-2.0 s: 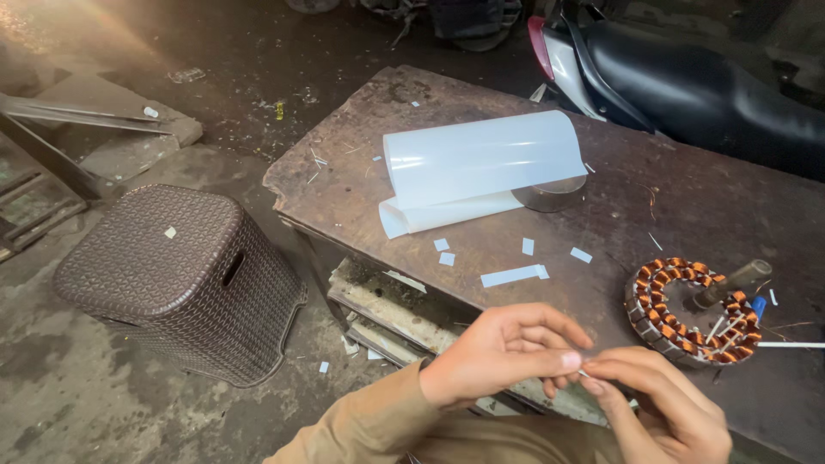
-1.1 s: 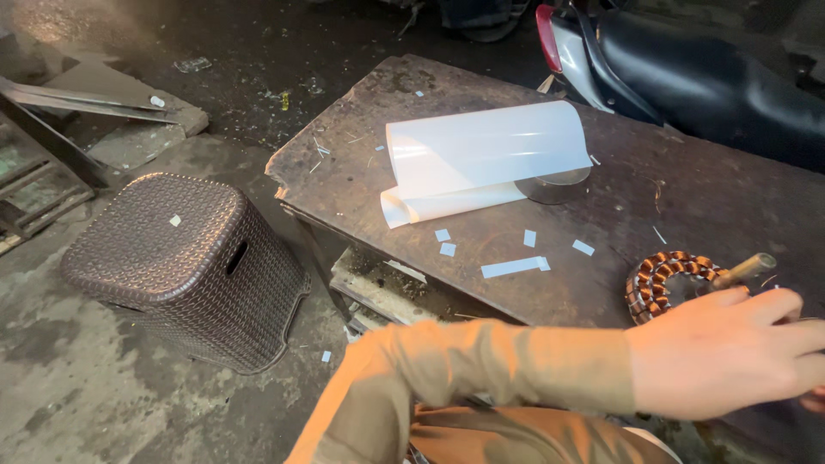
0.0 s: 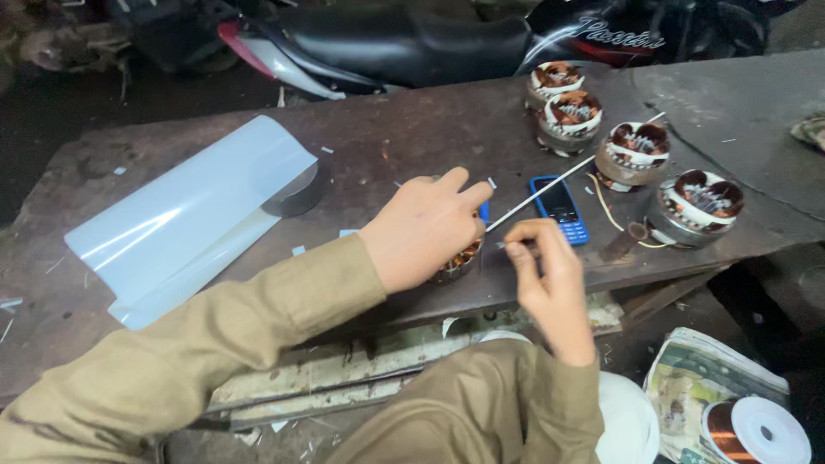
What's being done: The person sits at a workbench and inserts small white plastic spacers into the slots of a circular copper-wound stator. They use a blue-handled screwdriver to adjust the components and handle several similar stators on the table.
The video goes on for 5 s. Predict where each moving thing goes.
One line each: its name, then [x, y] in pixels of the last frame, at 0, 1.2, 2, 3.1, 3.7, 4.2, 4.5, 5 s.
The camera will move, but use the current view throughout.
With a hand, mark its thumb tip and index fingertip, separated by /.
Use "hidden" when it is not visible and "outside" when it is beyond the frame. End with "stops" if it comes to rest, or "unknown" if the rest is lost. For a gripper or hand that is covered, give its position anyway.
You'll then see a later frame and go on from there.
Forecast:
copper-wound circular stator with shaft: [445, 247] [437, 249] [439, 241] [441, 241] [435, 239] [430, 230] [426, 222] [432, 227]
left hand: [462, 242]/[463, 237] [461, 241]/[477, 230] [462, 242]/[469, 228] [459, 241]/[466, 233] [464, 243]/[467, 234] [457, 236]/[458, 230] [441, 224]/[443, 216] [425, 199]/[447, 181]
right hand: [510, 242]/[513, 236] [480, 242]/[483, 228] [476, 248]/[490, 213] [459, 254]/[485, 210] [476, 245]/[491, 219] [481, 241]/[497, 221] [500, 236]/[509, 218] [527, 230]/[534, 219]

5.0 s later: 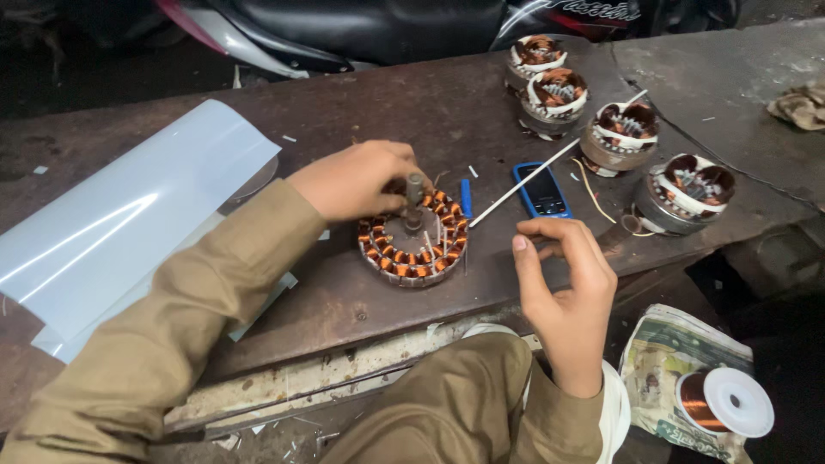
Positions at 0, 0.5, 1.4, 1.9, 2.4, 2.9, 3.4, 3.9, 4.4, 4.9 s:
copper-wound circular stator with shaft: [412, 235] [415, 233] [449, 234] [443, 243] [437, 241] [436, 241] [429, 239] [427, 239] [427, 240] [417, 245]
left hand: [403, 205]/[426, 183] [398, 198]/[404, 188] [509, 256]/[516, 237] [438, 235]/[446, 223] [452, 248]/[452, 236] [452, 249]/[460, 235] [450, 251]/[455, 238] [447, 240]/[444, 239] [447, 250]/[447, 242] [442, 253]/[444, 241]
right hand: [521, 239]/[528, 227] [529, 244]/[535, 233] [498, 259]/[506, 236] [472, 243]/[473, 228] [482, 245]/[484, 229] [472, 246]/[475, 228] [464, 251]/[474, 223] [452, 258]/[472, 224] [464, 252]/[480, 225] [459, 252]/[482, 236]

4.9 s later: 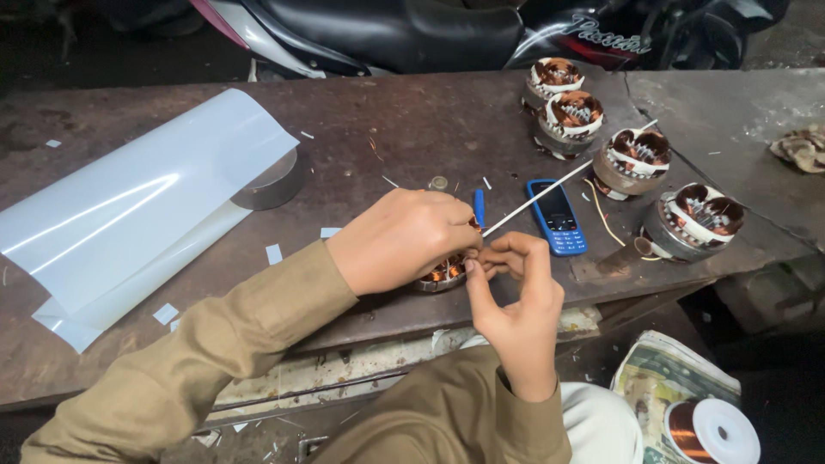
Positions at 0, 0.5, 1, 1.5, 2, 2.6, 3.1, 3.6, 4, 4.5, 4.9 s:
copper-wound circular stator with shaft: [434, 247] [431, 238] [418, 232] [417, 231] [417, 231] [420, 229] [427, 233] stops
right hand: [471, 260]/[496, 246] [471, 265]/[495, 254] [467, 266]/[496, 247] [467, 266]/[497, 248] [466, 268]/[494, 245] [468, 268]/[495, 254] [469, 263]/[506, 250] [467, 268]/[498, 257] [466, 269]/[499, 259] [492, 275]/[524, 262] [482, 279]/[497, 264]

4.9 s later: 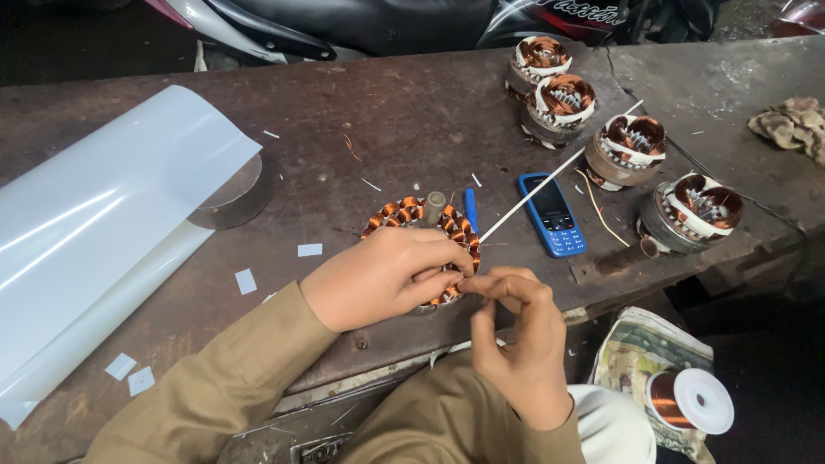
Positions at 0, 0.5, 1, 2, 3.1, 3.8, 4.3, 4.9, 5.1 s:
copper-wound circular stator with shaft: [423, 253] [419, 252] [418, 252] [428, 252] [414, 253] [393, 263] stops
left hand: [452, 282]/[463, 269] [453, 282]/[461, 268] [451, 281]/[458, 268] [422, 260]/[446, 246] [410, 317]/[430, 294] [348, 337]/[384, 299] [380, 330]/[396, 297] [382, 335]/[396, 310] [378, 331]/[396, 305]
right hand: [483, 298]/[502, 284] [476, 292]/[510, 282] [470, 293]/[493, 286] [462, 275]/[496, 245] [452, 270]/[480, 225] [424, 295]/[445, 244] [428, 293]/[448, 242] [432, 292]/[453, 252] [434, 292]/[454, 256]

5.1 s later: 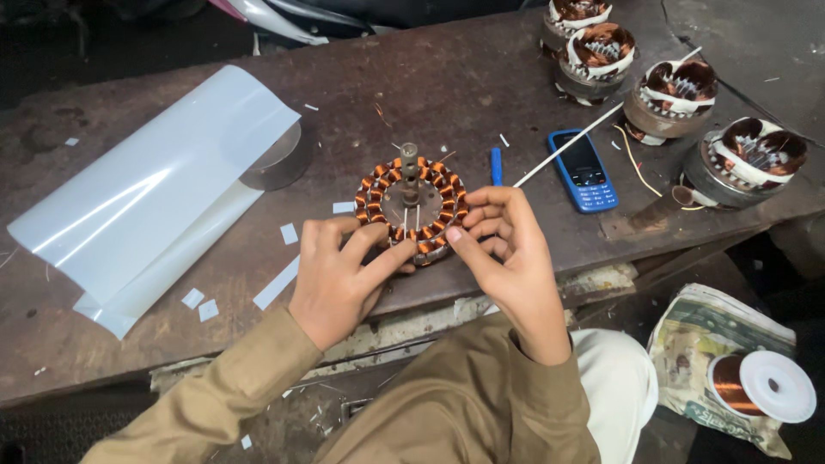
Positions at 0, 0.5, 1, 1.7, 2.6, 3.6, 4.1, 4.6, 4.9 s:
copper-wound circular stator with shaft: [411, 210] [420, 215] [422, 212] [405, 219] [405, 212] [410, 214] [408, 212] [395, 216] [386, 218]
left hand: [399, 272]/[412, 246] [376, 247]/[361, 232] [412, 252]/[411, 238] [408, 253]/[407, 239] [409, 248]/[409, 241] [406, 249]/[399, 236] [405, 252]/[389, 243] [405, 237]/[395, 226] [405, 227]/[400, 218]
right hand: [449, 237]/[469, 204] [452, 234]/[470, 204] [433, 248]/[452, 209] [434, 291]/[423, 274] [425, 286]/[421, 283] [432, 288]/[432, 284] [433, 283]/[430, 279] [430, 276]/[426, 261] [432, 273]/[428, 260]

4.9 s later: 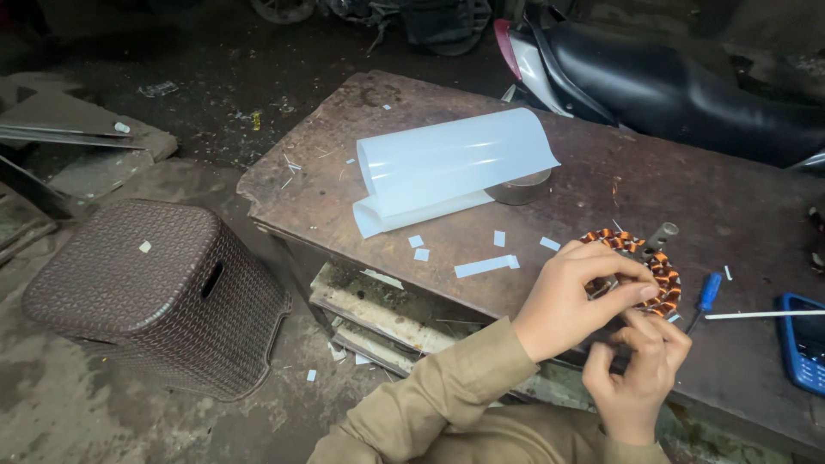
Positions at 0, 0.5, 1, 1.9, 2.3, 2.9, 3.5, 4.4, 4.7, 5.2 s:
small white plastic spacer: [421, 254] [421, 254] hidden hidden [428, 297] [500, 401] [493, 395] stops
left hand: [649, 295]/[642, 285] [523, 274]/[525, 263] [435, 307]/[423, 258] [448, 312]/[442, 254] [412, 314]/[427, 296] [488, 400]/[500, 388] [484, 390]/[496, 374] [479, 399]/[486, 387] [474, 396]/[480, 385] [480, 400]/[481, 390]
right hand: [608, 343]/[622, 330] [607, 348]/[620, 337] [603, 357]/[615, 343] outside outside [498, 432]/[527, 404] [489, 411]/[511, 391] [502, 411]/[508, 403] stops

